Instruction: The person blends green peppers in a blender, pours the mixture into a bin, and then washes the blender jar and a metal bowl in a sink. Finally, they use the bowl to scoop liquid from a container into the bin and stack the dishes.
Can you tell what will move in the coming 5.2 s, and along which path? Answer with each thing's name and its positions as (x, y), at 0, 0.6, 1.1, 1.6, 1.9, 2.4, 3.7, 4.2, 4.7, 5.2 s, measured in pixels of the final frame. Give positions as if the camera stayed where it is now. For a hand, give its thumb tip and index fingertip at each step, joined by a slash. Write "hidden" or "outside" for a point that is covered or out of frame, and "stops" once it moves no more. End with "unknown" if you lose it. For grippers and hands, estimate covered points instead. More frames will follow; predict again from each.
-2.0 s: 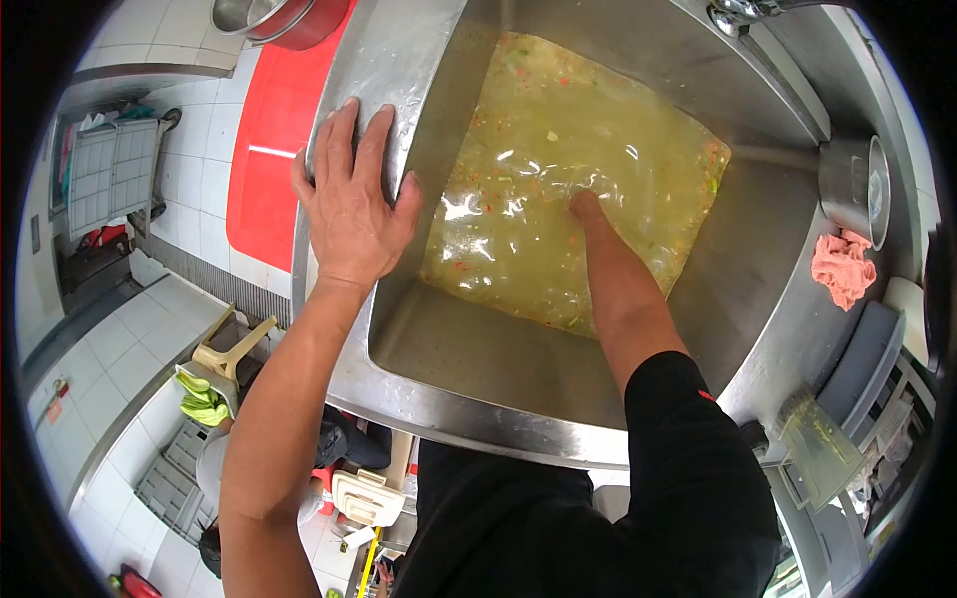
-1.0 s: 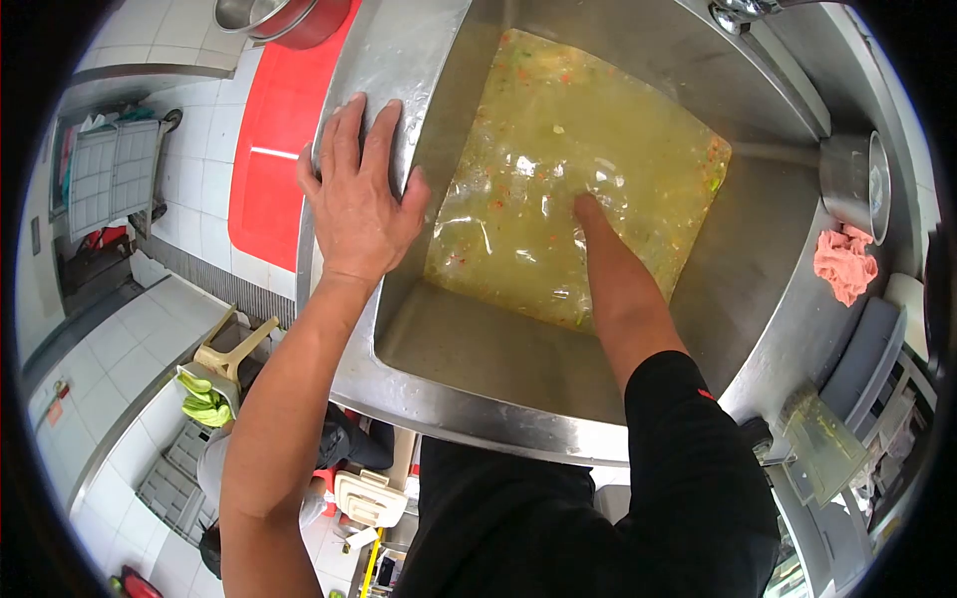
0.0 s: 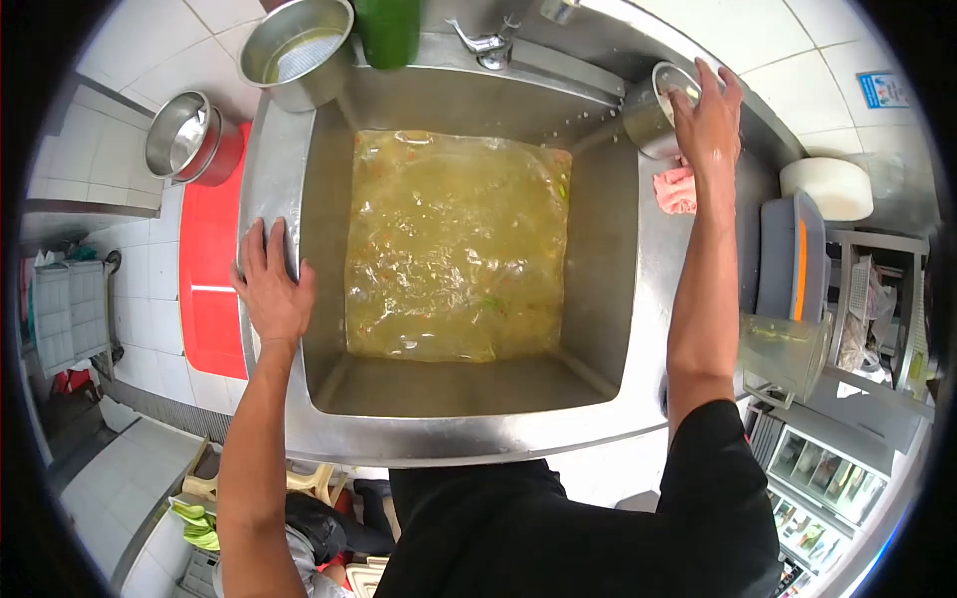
small steel bowl: hidden hidden hidden hidden hidden hidden (509, 298) (502, 301) (690, 233) (687, 229)
right hand: (676, 74)/(691, 63) (485, 189)/(489, 193) (453, 269)/(456, 271) (461, 264)/(463, 260) (471, 265)/(473, 260) (460, 278)/(465, 275) (528, 268)/(502, 260) (548, 289)/(516, 269) (693, 267)/(675, 261) (455, 272)/(453, 268)

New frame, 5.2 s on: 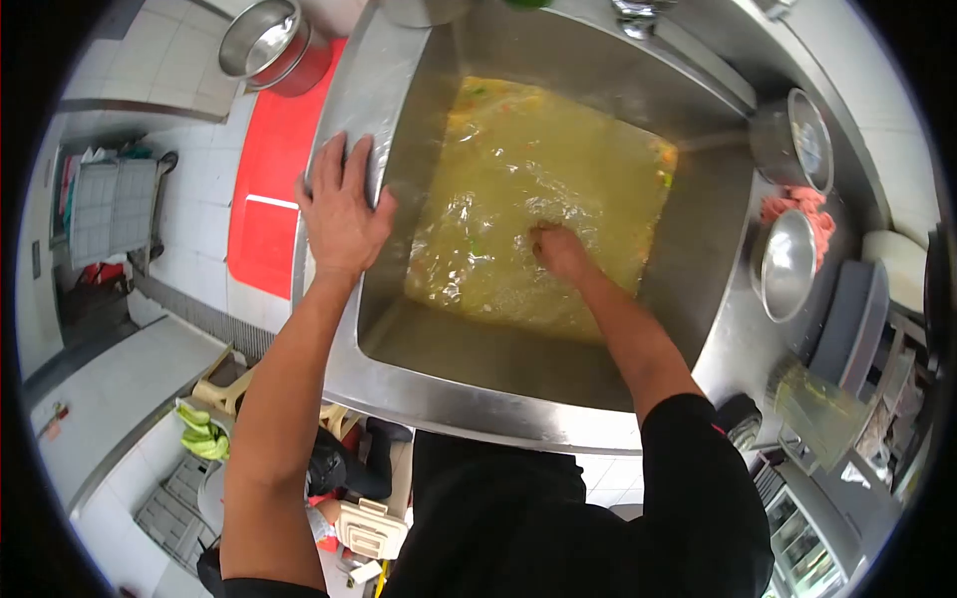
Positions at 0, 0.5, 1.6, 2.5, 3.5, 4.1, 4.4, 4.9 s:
right hand: (538, 237)/(537, 232) (539, 233)/(540, 229) (622, 142)/(621, 147) (533, 234)/(535, 231) (544, 236)/(546, 232) (536, 225)/(545, 219) (540, 229)/(545, 226) (538, 230)/(543, 227)

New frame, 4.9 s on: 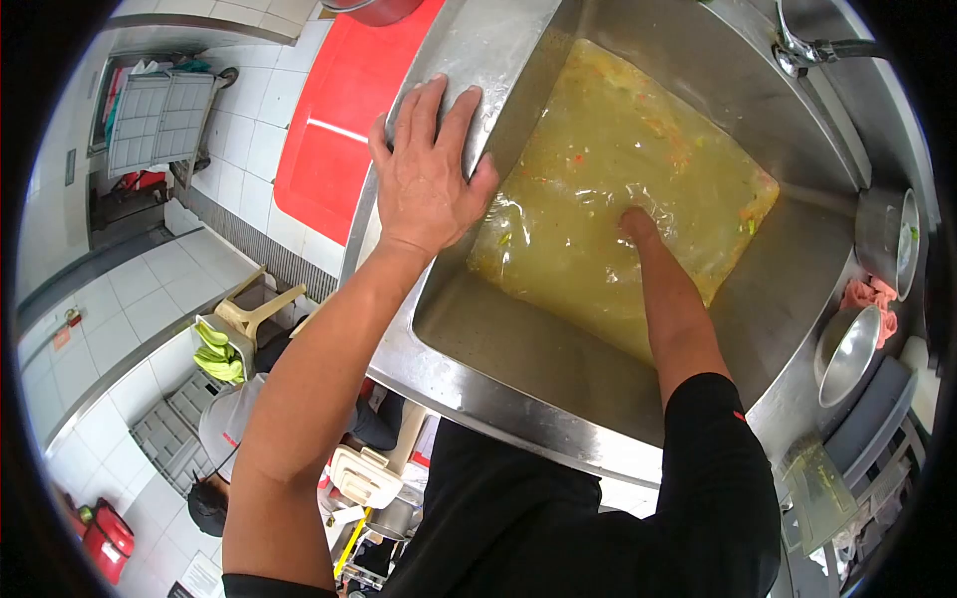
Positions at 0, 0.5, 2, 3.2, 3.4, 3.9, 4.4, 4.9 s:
left hand: (481, 155)/(473, 89) (484, 156)/(474, 90) (483, 155)/(471, 84) (822, 92)/(829, 116) (759, 34)/(765, 47) (665, 198)/(650, 201) (631, 241)/(624, 230) (593, 215)/(586, 211)
right hand: (616, 226)/(621, 224) (607, 222)/(612, 221) (729, 154)/(737, 125) (794, 103)/(794, 97) (849, 63)/(817, 86) (754, 349)/(759, 332) (741, 389)/(752, 376) (746, 390)/(752, 388)

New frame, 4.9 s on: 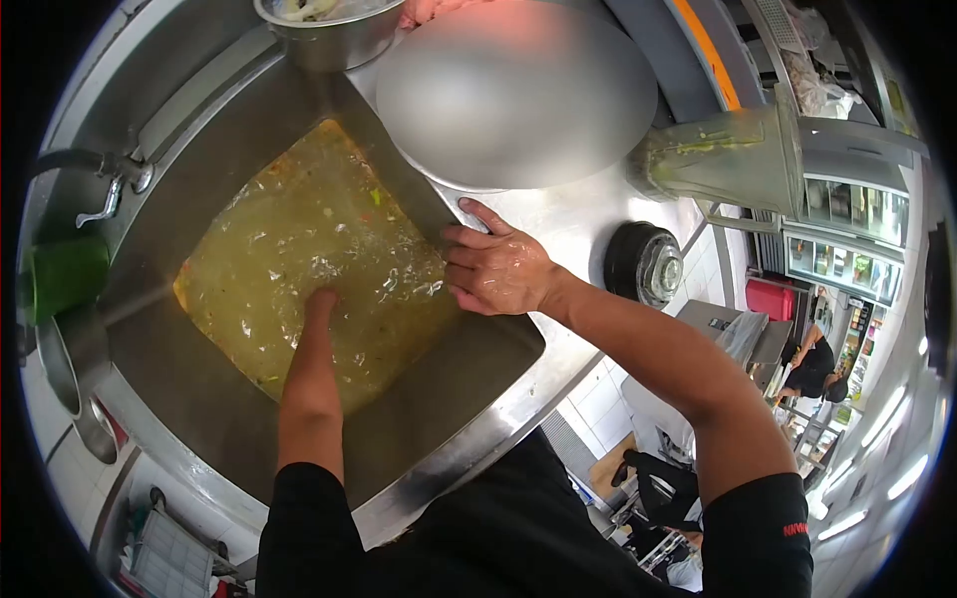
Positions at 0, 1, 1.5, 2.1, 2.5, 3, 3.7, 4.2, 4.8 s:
left hand: (337, 288)/(334, 291) (336, 291)/(329, 292) (324, 289)/(325, 290) (327, 291)/(325, 293) (345, 272)/(343, 278) (332, 284)/(321, 282) (170, 290)/(183, 274) (135, 313)/(147, 283) (105, 239)/(121, 226)
right hand: (463, 288)/(469, 273) (466, 289)/(478, 276) (469, 288)/(479, 279) (464, 284)/(475, 278) (465, 282)/(478, 279) (466, 280)/(474, 274) (127, 310)/(149, 324) (125, 278)/(135, 263) (112, 283)/(124, 253)

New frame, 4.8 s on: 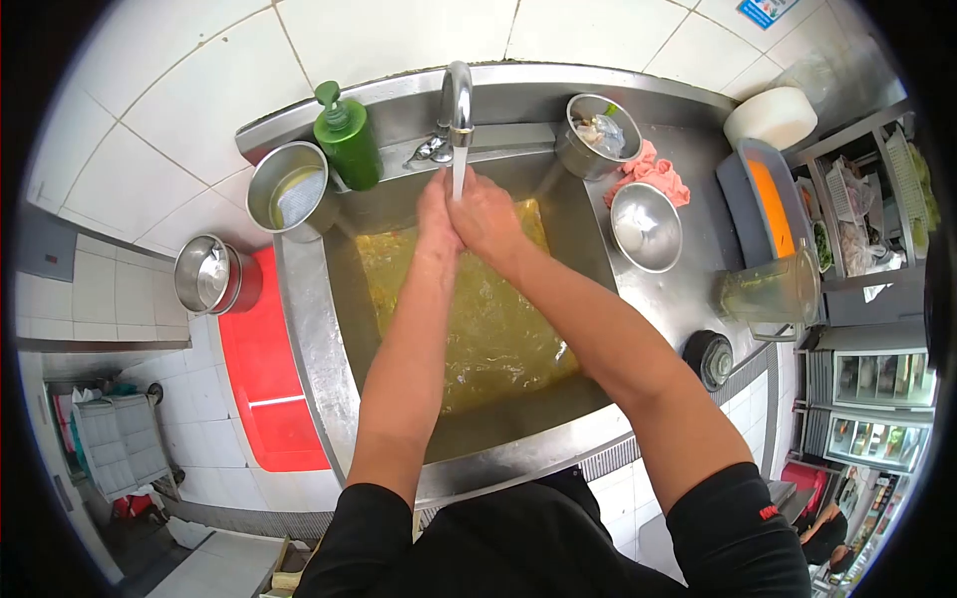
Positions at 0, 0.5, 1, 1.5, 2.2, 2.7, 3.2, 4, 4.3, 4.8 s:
left hand: (444, 163)/(462, 167) (469, 178)/(477, 179) (487, 187)/(495, 188) (493, 179)/(501, 177) (463, 237)/(454, 171) (413, 170)/(421, 176) (479, 335)/(479, 345) (516, 364)/(512, 365) (619, 403)/(595, 408) (607, 443)/(601, 435)
right hand: (453, 186)/(461, 181) (441, 217)/(439, 208) (456, 221)/(453, 216) (454, 216)/(446, 207) (435, 211)/(429, 199) (474, 287)/(479, 286) (569, 394)/(571, 401) (642, 488)/(640, 486) (655, 526)/(647, 532) (666, 532)/(660, 535)

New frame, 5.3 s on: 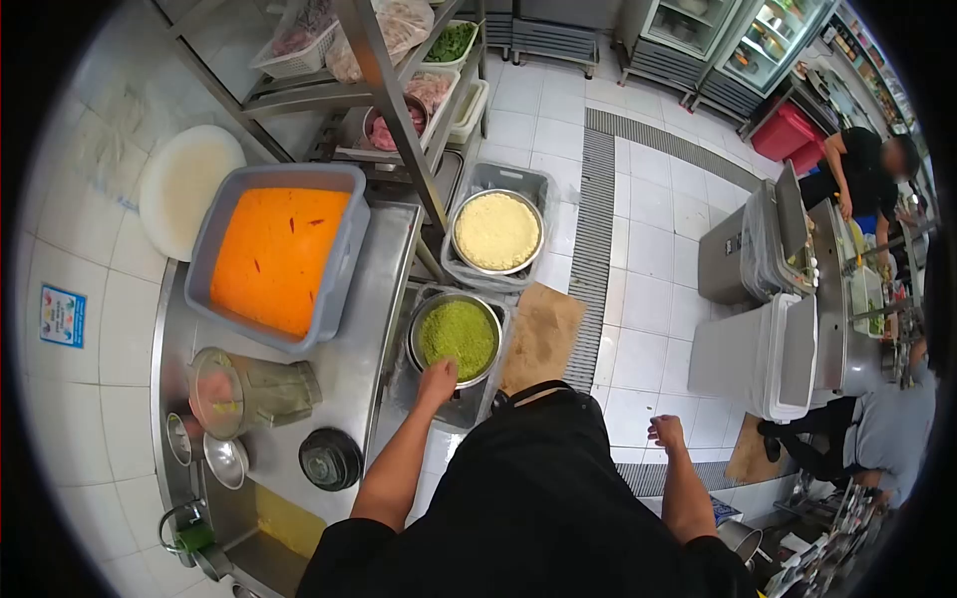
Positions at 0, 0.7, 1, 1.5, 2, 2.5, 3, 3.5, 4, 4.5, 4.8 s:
large steel basin: hidden hidden hidden (499, 182) (465, 349) (455, 340) (455, 339) (454, 340) (454, 343) stops
left hand: (453, 358)/(452, 359) (442, 210)/(424, 183) (441, 215)/(425, 186) (441, 214)/(427, 186) (417, 366)/(425, 372) (398, 360)/(409, 369) (400, 340)/(410, 347) (402, 349)/(407, 351) (402, 358)/(402, 364) (403, 358)/(401, 362) (396, 362)/(401, 363)
right hand: (651, 416)/(649, 420) (466, 186)/(472, 197) (429, 178)/(436, 185) (531, 183)/(534, 187) (500, 324)/(502, 325) (486, 315)/(493, 311) (488, 302)/(493, 306) stops

